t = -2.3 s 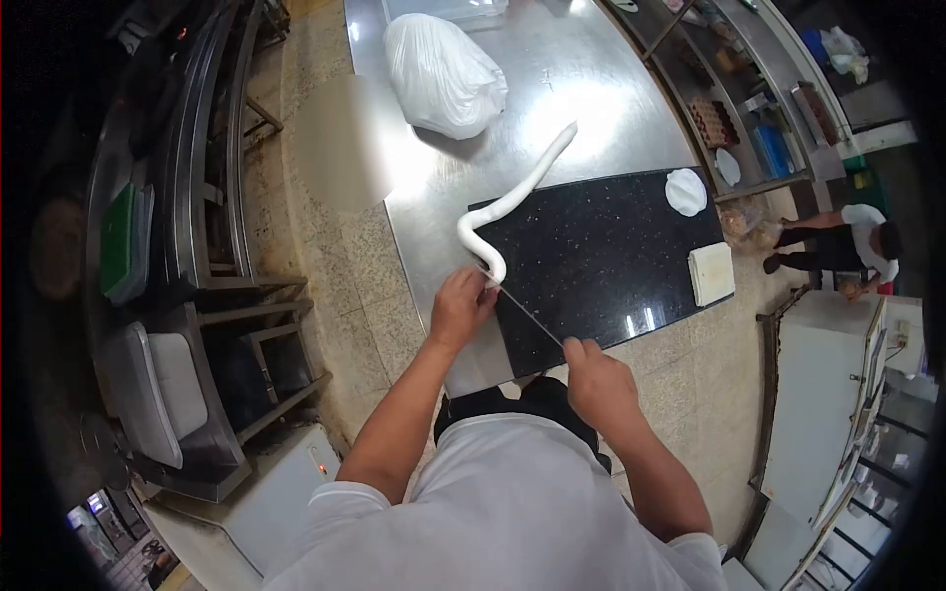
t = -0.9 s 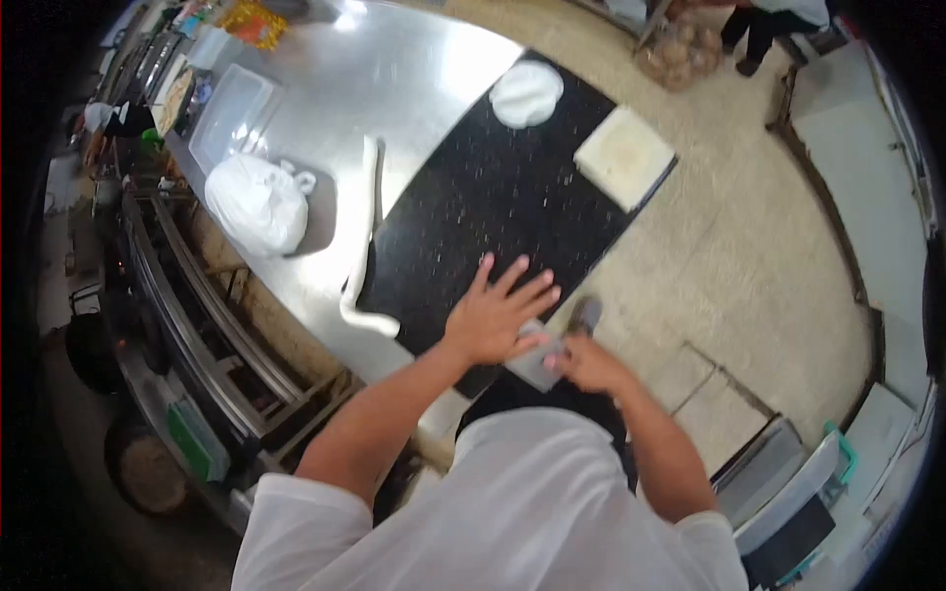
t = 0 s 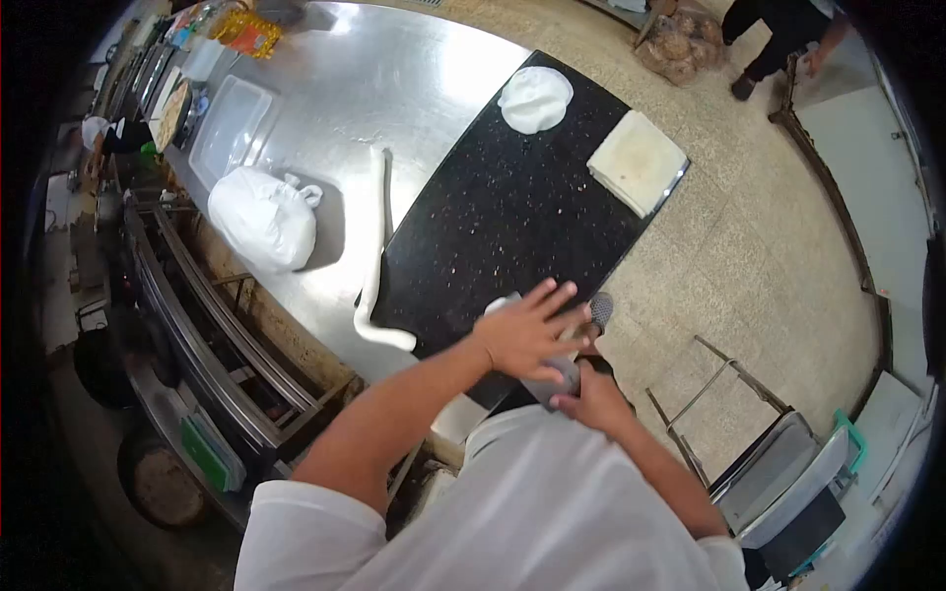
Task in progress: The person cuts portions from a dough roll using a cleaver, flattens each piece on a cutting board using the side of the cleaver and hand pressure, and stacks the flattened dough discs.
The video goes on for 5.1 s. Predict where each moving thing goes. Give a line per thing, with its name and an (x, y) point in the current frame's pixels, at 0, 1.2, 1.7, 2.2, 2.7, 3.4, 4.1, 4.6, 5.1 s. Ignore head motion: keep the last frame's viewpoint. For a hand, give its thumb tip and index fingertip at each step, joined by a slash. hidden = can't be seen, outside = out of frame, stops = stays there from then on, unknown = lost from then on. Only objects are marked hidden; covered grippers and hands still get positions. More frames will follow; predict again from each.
steel cleaver: (550, 375) (566, 314) (567, 316) (573, 324) (585, 328) (583, 281) (509, 299) (614, 282) (614, 267)
white dough piece: (498, 306) (498, 306) (498, 306) (498, 306) (498, 306) (498, 306) (502, 332) (532, 101) (533, 102)
left hand: (558, 371)/(582, 326) (591, 309)/(606, 264) (587, 313)/(610, 271) (595, 320)/(617, 276) (610, 327)/(629, 284) (595, 269)/(595, 207) (497, 326)/(492, 306) (516, 116)/(502, 100) (398, 316)/(356, 312)
right hand: (556, 394)/(573, 360) (573, 339)/(604, 309) (569, 345)/(601, 318) (579, 349)/(608, 324) (595, 357)/(619, 327) (582, 321)/(612, 296) (552, 344)/(565, 316) (657, 319)/(668, 302) (635, 316)/(641, 308)

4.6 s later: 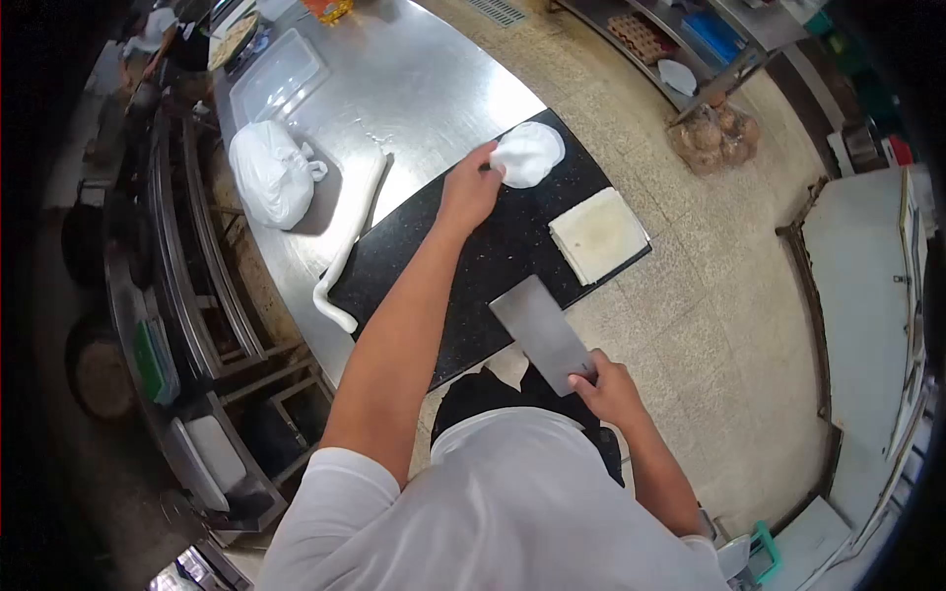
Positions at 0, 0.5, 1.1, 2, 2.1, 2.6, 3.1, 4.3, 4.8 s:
steel cleaver: (542, 334) (545, 320) (456, 363) (404, 354) (441, 371) (618, 271) (442, 399) (468, 352) (470, 353)
long white dough roll: (346, 244) (356, 235) (380, 214) (380, 205) stops
left hand: (502, 164)/(497, 146) (353, 300)/(320, 284) (351, 298)/(340, 281) (339, 314)/(333, 311) (381, 357)/(372, 346) (482, 365)/(494, 319) (455, 387)/(483, 351) (475, 359)/(501, 324) (482, 357)/(506, 323)
right hand: (571, 379)/(587, 367) (550, 369)/(559, 364) (459, 415)/(467, 408) (443, 394)/(447, 383) (476, 413)/(485, 402) (610, 312)/(604, 321) (456, 408)/(471, 399) (478, 377)/(508, 357) (478, 382)/(513, 359)

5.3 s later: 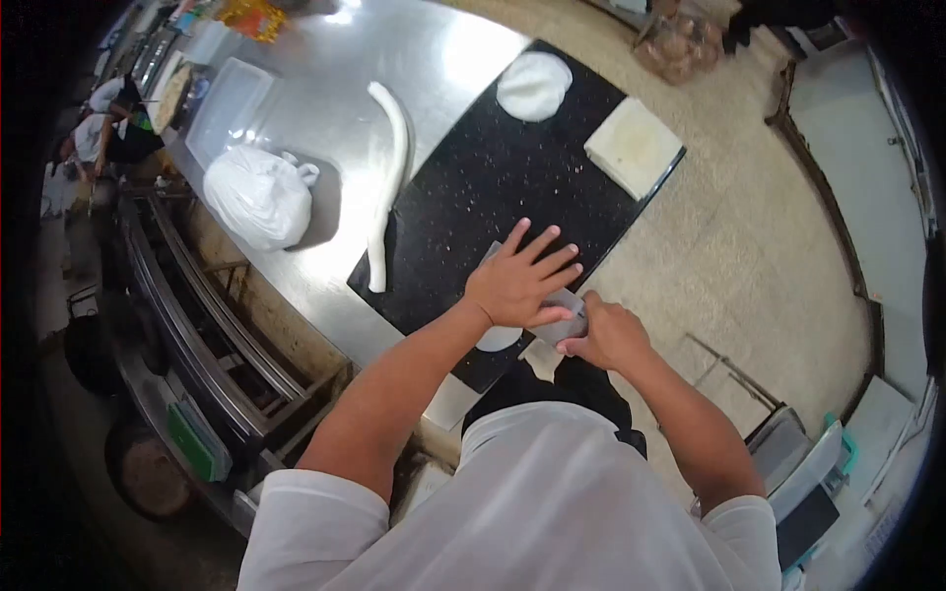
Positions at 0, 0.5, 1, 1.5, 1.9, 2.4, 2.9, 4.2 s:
steel cleaver: (551, 312) (555, 299) (566, 302) (553, 292) (550, 373) (483, 309) (603, 278) (503, 345)
white dough piece: (497, 332) (497, 332) (497, 332) (497, 332) (493, 327) (485, 320) (526, 99) (524, 104)
left hand: (567, 314)/(577, 263) (574, 293)/(580, 245) (587, 293)/(594, 242) (574, 290)/(585, 238) (525, 329)/(512, 308) (489, 316)/(487, 303) (495, 102)/(482, 92) (413, 317)/(403, 320)
right hand: (568, 346)/(593, 305) (569, 330)/(594, 293) (580, 332)/(599, 298) (565, 325)/(593, 291) (561, 422)/(588, 398) (523, 352)/(537, 330) (641, 319)/(651, 302) (559, 378)/(562, 362)

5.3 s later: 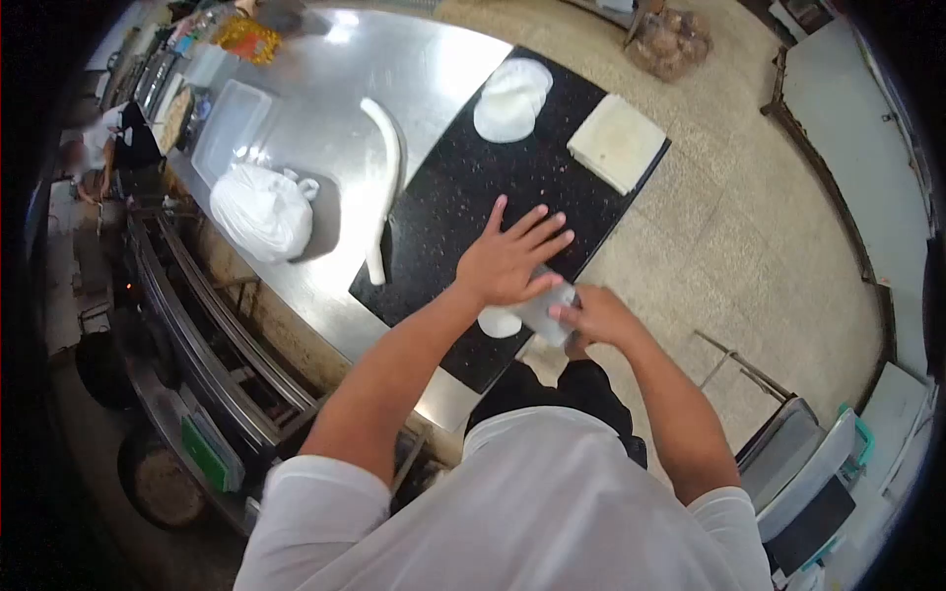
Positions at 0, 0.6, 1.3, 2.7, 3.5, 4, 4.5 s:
steel cleaver: (542, 301) (542, 275) (552, 254) (553, 356) (557, 348) (552, 348) (497, 389)
left hand: (557, 280)/(568, 231) (562, 260)/(573, 214) (492, 325)/(493, 314) (488, 339)/(485, 331) (489, 332)/(484, 303) (490, 326)/(490, 306) (392, 395)/(392, 380)
right hand: (553, 312)/(566, 303) (548, 313)/(576, 301) (563, 306)/(588, 285) (573, 402)/(598, 378) (576, 392)/(602, 376) (573, 392)/(598, 370) (539, 417)/(558, 394)

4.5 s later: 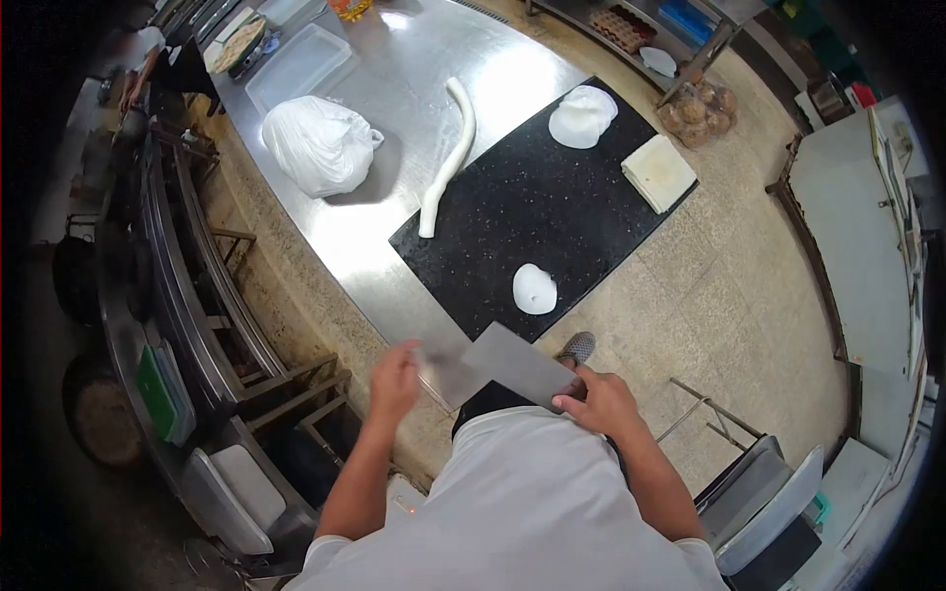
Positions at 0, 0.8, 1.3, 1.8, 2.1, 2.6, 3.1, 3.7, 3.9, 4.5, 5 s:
steel cleaver: (519, 365) (556, 312) (567, 317) (576, 313) (568, 321) (570, 329) (575, 324) (590, 327) (599, 274) (590, 264) (601, 271)
left hand: (407, 355)/(411, 339) (582, 299)/(600, 264) (574, 328)/(596, 297) (588, 316)/(605, 285) (587, 309)/(601, 273) (587, 312)/(600, 278) (593, 308)/(605, 268) (604, 325)/(621, 287) (615, 270)/(629, 232) (607, 264)/(625, 224) (619, 272)/(638, 233)
right hand: (557, 397)/(576, 379) (566, 330)/(579, 323) (571, 348)/(596, 328) (580, 351)/(606, 329) (576, 351)/(598, 325) (574, 356)/(596, 329) (586, 351)/(608, 331) (595, 350)/(611, 330) (612, 300)/(631, 279) (596, 292)/(619, 271) (605, 300)/(631, 287)

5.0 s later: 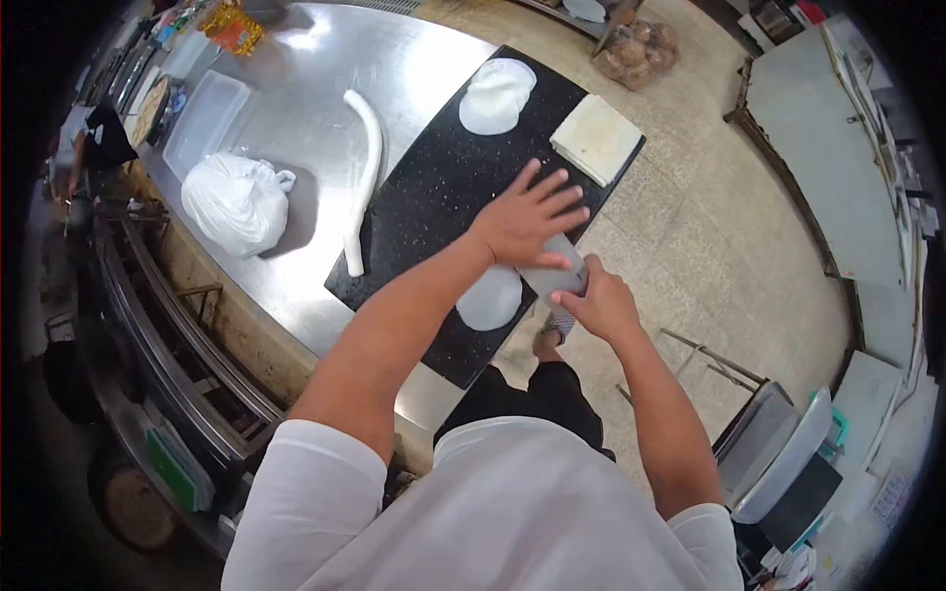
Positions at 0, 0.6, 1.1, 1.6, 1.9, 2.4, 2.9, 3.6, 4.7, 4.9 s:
steel cleaver: (548, 266) (536, 261) (530, 296) (558, 225) (450, 254) (408, 316) (622, 223) (517, 339) (510, 291) (517, 337)
white dough piece: (489, 297) (479, 294) (494, 169) (488, 107) stops
white dough piece: hidden hidden hidden hidden hidden (350, 304) hidden hidden (472, 314) hidden
left hand: (568, 263)/(583, 214) (479, 272)/(475, 258) (465, 148)/(458, 135) (384, 245)/(348, 247) (360, 265)/(346, 268) (349, 303)/(344, 302) (525, 318)/(520, 267) (526, 323)/(529, 275) (532, 277)/(545, 232) (530, 336)/(547, 297)
right hand: (559, 295)/(587, 274) (562, 317)/(580, 298) (577, 323)/(581, 302) (591, 280)/(590, 266) (503, 295)/(503, 278) (470, 339)/(466, 324) (641, 264)/(640, 274) (520, 344)/(530, 331) (528, 321)/(550, 293) (524, 370)/(548, 343)

